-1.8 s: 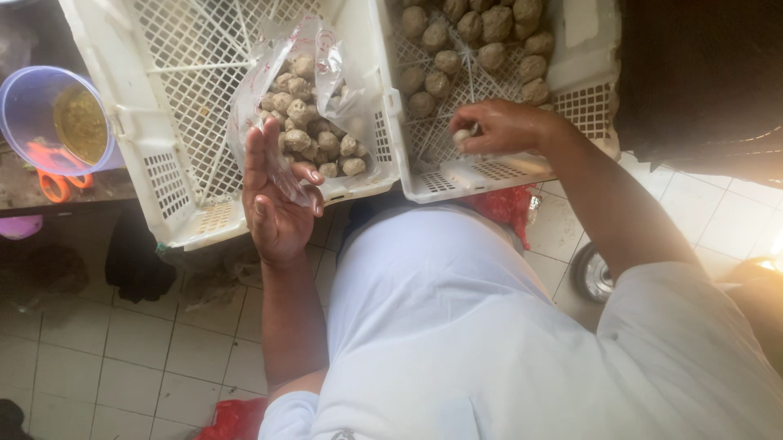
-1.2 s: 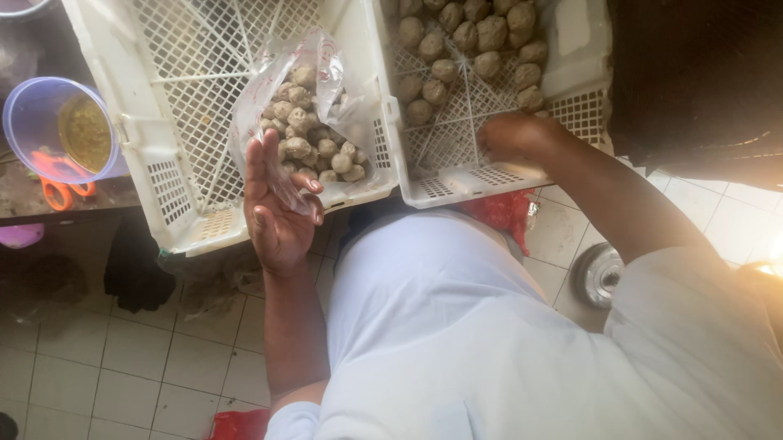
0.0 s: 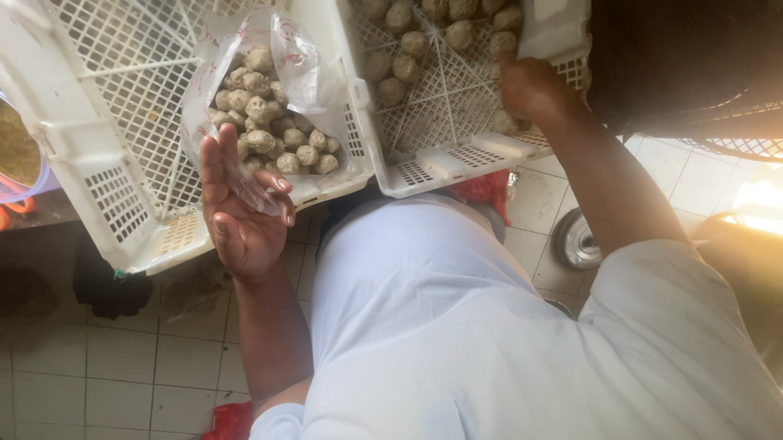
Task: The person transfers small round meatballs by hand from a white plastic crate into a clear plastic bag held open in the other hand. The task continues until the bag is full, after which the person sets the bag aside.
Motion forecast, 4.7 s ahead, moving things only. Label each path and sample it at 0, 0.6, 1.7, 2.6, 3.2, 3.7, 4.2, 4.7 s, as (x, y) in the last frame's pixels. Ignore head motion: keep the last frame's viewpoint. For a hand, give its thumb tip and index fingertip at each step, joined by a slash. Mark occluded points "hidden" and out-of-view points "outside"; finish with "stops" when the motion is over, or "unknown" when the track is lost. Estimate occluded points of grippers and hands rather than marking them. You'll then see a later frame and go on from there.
clear plastic bag of meatballs: (264, 110) (259, 110) (259, 112) (270, 113) (268, 115) (241, 134) (249, 129) (227, 108)
small round meatball: hidden (476, 66) (476, 66) (462, 73) (452, 79) hidden hidden hidden
left hand: (217, 214)/(210, 137) (218, 212)/(207, 132) (218, 207)/(206, 129) (219, 216)/(211, 142) (224, 217)/(215, 139) (214, 216)/(203, 139) (255, 199)/(242, 137) (2, 192)/(21, 83)
right hand: (520, 96)/(507, 61) (474, 106)/(476, 48) (482, 107)/(480, 100) (511, 111)/(510, 106) (447, 89)/(440, 74) (291, 119)/(274, 84) (331, 61)/(299, 2) unknown

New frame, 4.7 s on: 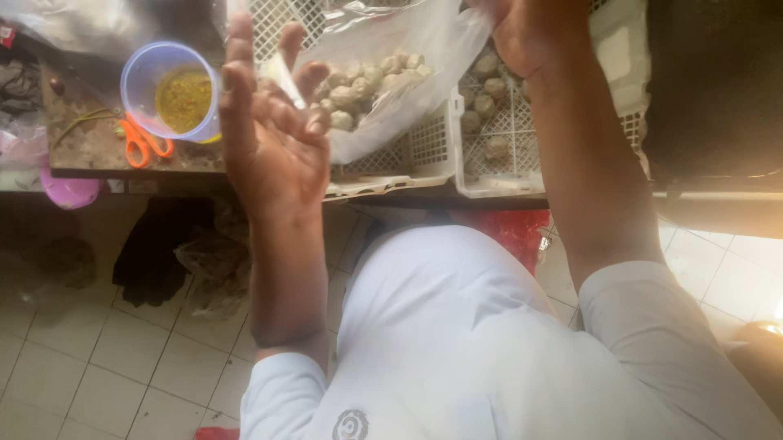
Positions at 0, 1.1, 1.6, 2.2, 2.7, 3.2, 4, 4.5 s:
clear plastic bag of meatballs: (382, 88) (367, 115) (375, 107) (344, 123) (303, 137) (354, 126) (310, 102) (304, 104)
left hand: (238, 94)/(251, 39) (321, 175)/(314, 138) (344, 178)/(339, 137) (354, 111)/(350, 95) (341, 84)/(338, 58) (309, 124)/(283, 87) (400, 49)/(357, 11) (374, 38)/(371, 8)

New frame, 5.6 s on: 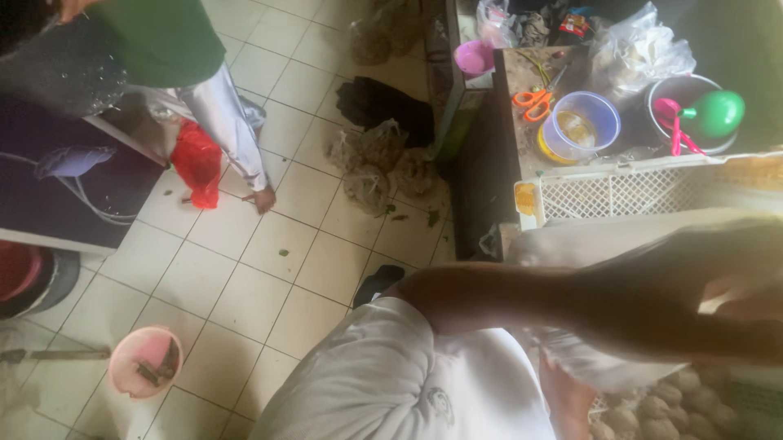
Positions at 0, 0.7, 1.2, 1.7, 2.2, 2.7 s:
clear plastic bag of meatballs: (599, 299) (494, 241) (472, 243) (479, 252) (485, 251) (552, 301)
left hand: (759, 334)/outside (587, 342)/(609, 288) (577, 331)/(582, 291) (565, 342)/(579, 306) (566, 342)/(576, 309) (536, 333)/(541, 315)
right hand: (537, 347)/(561, 340) (550, 345)/(572, 338) (562, 346)/(582, 344) (566, 346)/(583, 343) (560, 347)/(580, 340) (552, 355)/(579, 348)

